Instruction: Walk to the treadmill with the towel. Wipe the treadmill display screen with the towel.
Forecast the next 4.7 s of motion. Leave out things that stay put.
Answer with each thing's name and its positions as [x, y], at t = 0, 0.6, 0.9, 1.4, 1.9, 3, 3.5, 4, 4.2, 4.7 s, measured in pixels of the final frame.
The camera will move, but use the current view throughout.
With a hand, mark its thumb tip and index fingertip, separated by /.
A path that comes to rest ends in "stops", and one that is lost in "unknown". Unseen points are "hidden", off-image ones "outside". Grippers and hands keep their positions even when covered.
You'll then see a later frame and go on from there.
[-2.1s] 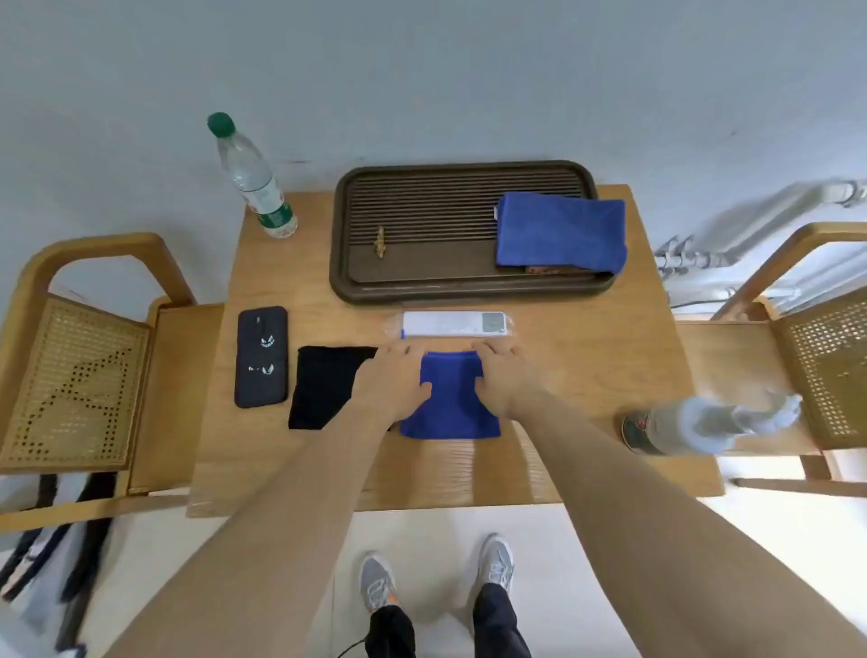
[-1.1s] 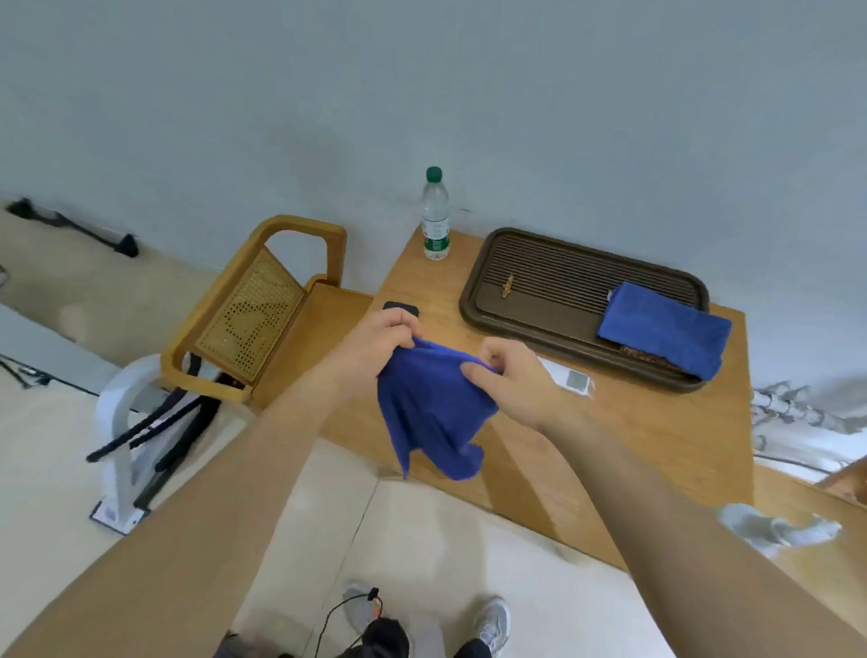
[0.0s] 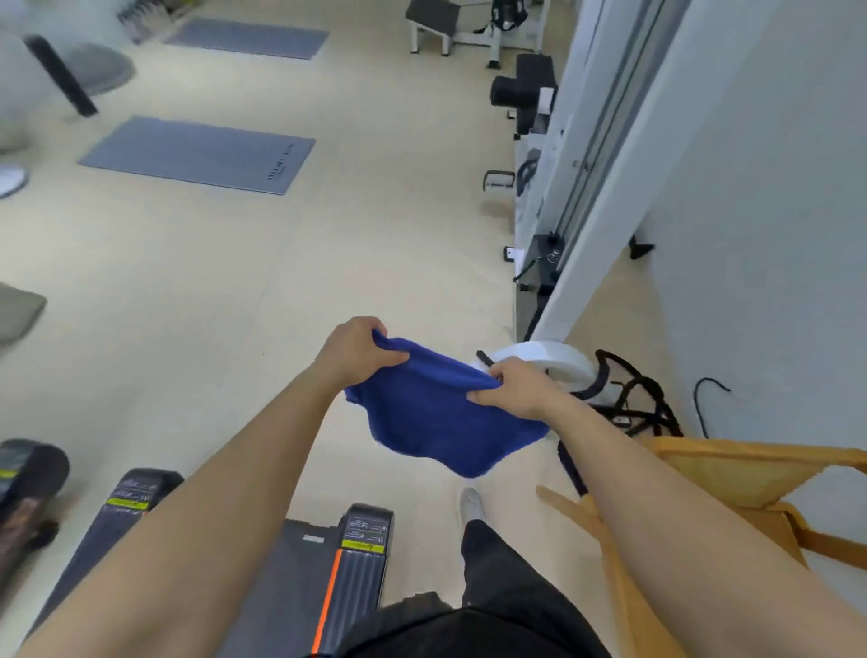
small blue towel: [440, 411] [225, 335] [108, 386] outside hidden hidden hidden hidden hidden hidden
left hand: [406, 354]/[382, 350] [177, 331]/[163, 350] [36, 413]/[43, 431] outside unknown
right hand: [474, 398]/[502, 401] [241, 292]/[257, 288] [84, 351]/[98, 348] outside unknown

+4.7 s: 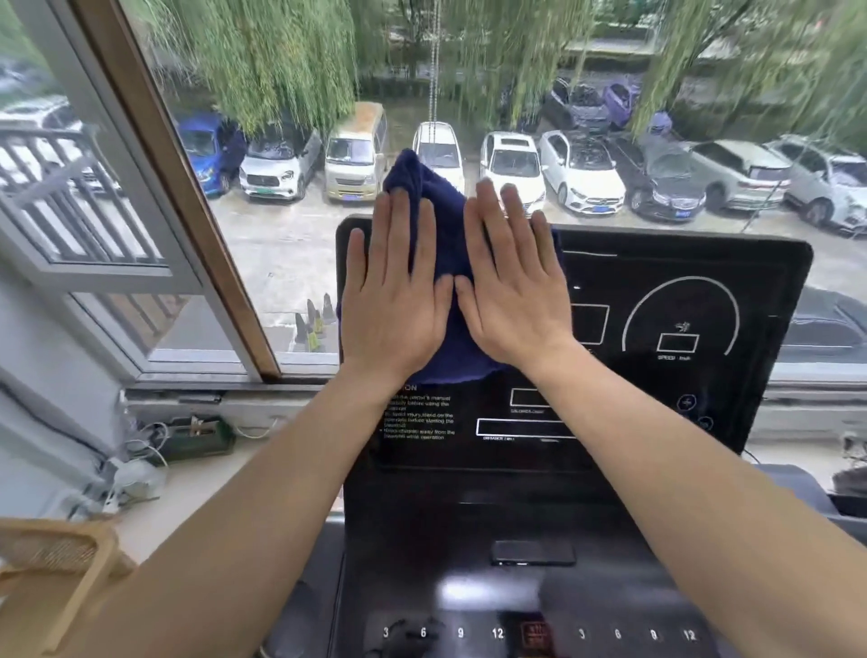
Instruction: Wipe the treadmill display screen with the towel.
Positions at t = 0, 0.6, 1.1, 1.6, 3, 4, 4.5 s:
small blue towel: [451, 269] [441, 325] [455, 310] [536, 296] [704, 385] [703, 340] [411, 288]
left hand: [440, 269]/[414, 204] [432, 339]/[407, 280] [446, 316]/[420, 257] [522, 298]/[495, 234] [698, 388]/[717, 330] [690, 346]/[710, 292] [407, 293]/[387, 233]
right hand: [465, 266]/[482, 197] [455, 343]/[459, 281] [471, 322]/[482, 255] [545, 292]/[554, 227] [709, 387]/[739, 342] [705, 333]/[749, 282] [412, 289]/[430, 216]

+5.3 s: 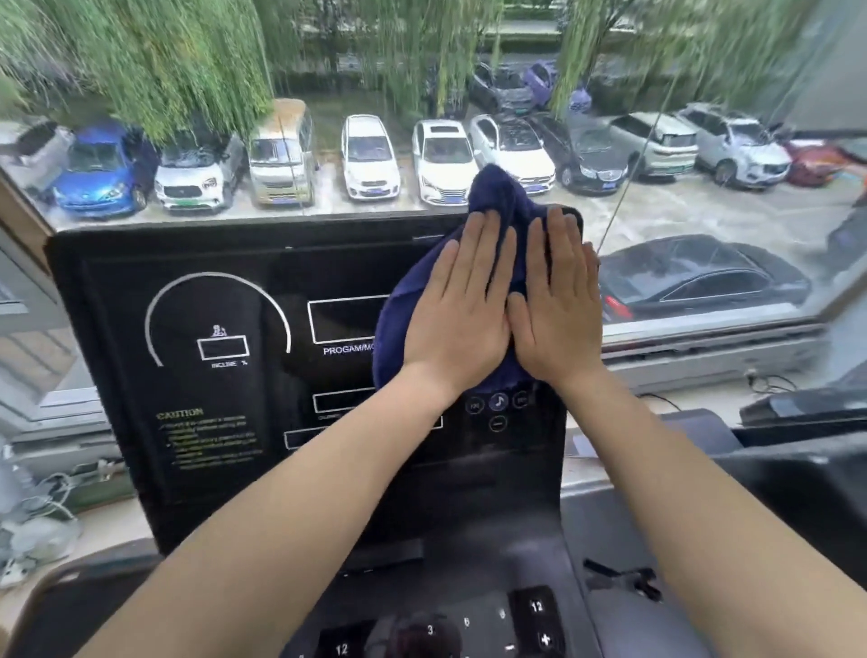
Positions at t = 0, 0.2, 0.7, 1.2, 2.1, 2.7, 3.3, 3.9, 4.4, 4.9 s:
small blue towel: [504, 288] [489, 361] [196, 393] [357, 412] [195, 498] [474, 474] [441, 526] [267, 576] [501, 533] [311, 518]
left hand: [502, 288]/[499, 225] [491, 366]/[500, 308] [199, 393]/[160, 335] [360, 420]/[332, 363] [193, 513]/[162, 451] [464, 490]/[466, 431] [403, 509]/[415, 508] [245, 533]/[258, 533] [487, 504]/[494, 503] [279, 477]/[246, 486]
right hand: [516, 281]/[546, 220] [502, 357]/[531, 301] [203, 391]/[200, 321] [364, 413]/[358, 351] [184, 516]/[184, 438] [489, 478]/[503, 418] [482, 492]/[471, 485] [304, 513]/[303, 531] [529, 492]/[522, 483] [342, 460]/[336, 456]

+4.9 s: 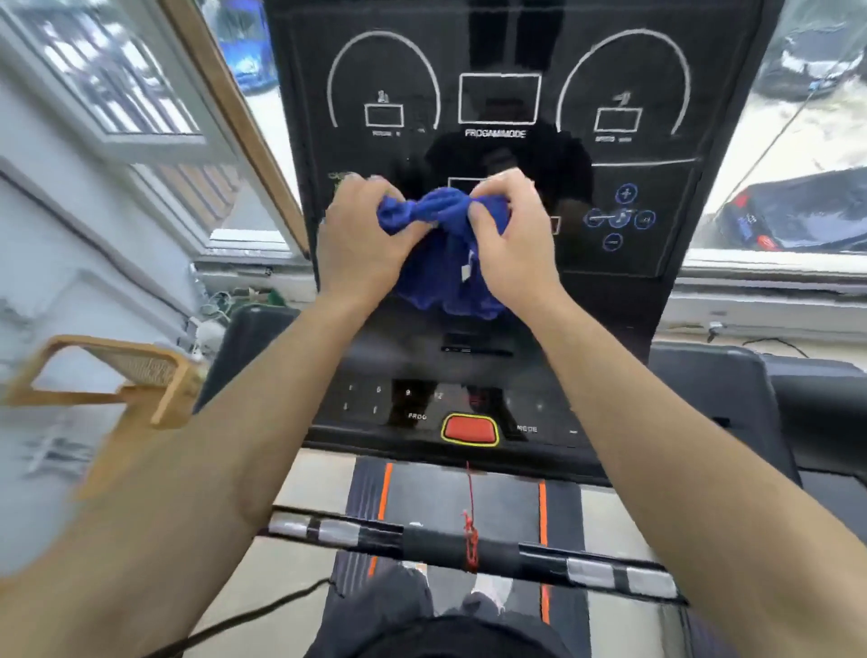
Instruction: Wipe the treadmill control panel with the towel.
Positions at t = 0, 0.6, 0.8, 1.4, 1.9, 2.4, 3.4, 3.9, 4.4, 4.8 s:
small blue towel: [444, 255] [373, 399] [366, 386] [385, 391] [383, 404] [372, 410] [565, 446] [578, 429] [506, 418] [393, 399]
left hand: [425, 218]/[400, 220] [363, 389]/[366, 377] [357, 382]/[359, 348] [375, 392]/[377, 350] [373, 402]/[378, 361] [364, 370]/[352, 330] [573, 432]/[575, 390] [585, 422]/[580, 376] [496, 407]/[496, 366] [375, 407]/[364, 372]
right hand: [478, 209]/[474, 204] [372, 405]/[380, 362] [362, 386]/[375, 334] [382, 395]/[400, 352] [381, 406]/[401, 365] [371, 374]/[373, 331] [570, 446]/[592, 406] [579, 432]/[603, 392] [494, 415]/[522, 375] [377, 423]/[389, 372]

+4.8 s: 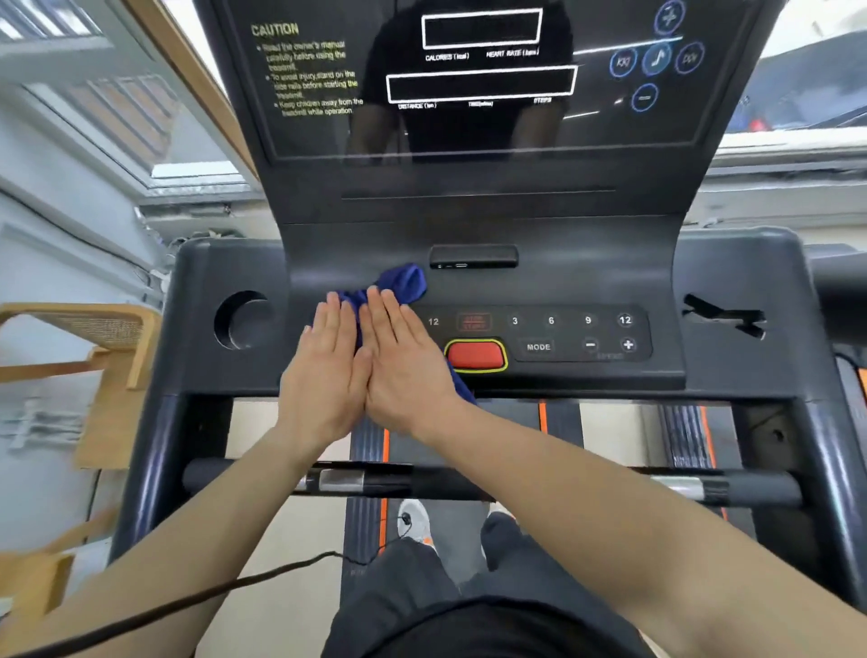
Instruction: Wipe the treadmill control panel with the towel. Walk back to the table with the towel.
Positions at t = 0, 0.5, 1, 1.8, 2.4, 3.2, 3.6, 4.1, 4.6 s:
small blue towel: [382, 332] [621, 356] [380, 325] [618, 343] [499, 372] [359, 581] outside hidden hidden
left hand: [362, 344]/[344, 305] [642, 359]/[634, 311] [343, 327]/[318, 290] [632, 326]/[633, 279] [474, 367]/[480, 346] [321, 564]/[347, 531] outside unknown
right hand: [367, 361]/[372, 302] [621, 377]/[659, 319] [343, 344]/[339, 284] [618, 339]/[657, 294] [512, 376]/[495, 338] [362, 515]/[313, 517] outside unknown

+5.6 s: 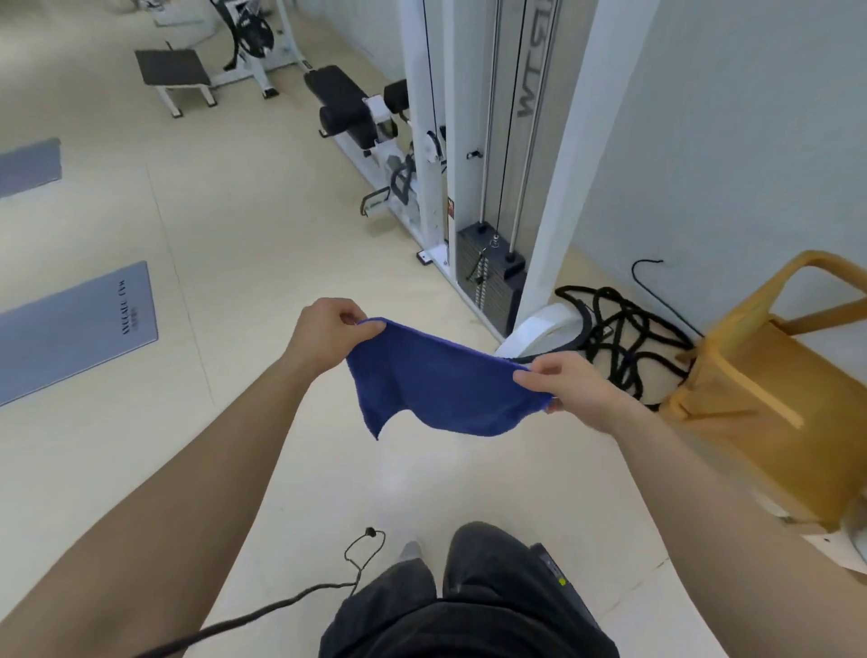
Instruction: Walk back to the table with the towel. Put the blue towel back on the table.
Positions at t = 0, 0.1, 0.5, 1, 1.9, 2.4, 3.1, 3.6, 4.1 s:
small blue towel: [440, 384] [437, 371] [496, 308] [666, 297] outside outside outside outside outside
left hand: [382, 324]/[369, 334] [404, 317]/[387, 334] [510, 282]/[519, 286] [690, 309]/[697, 301] outside outside outside outside outside
right hand: [515, 378]/[538, 393] [495, 355]/[503, 374] [519, 281]/[514, 292] [699, 290]/[686, 297] outside outside outside outside outside

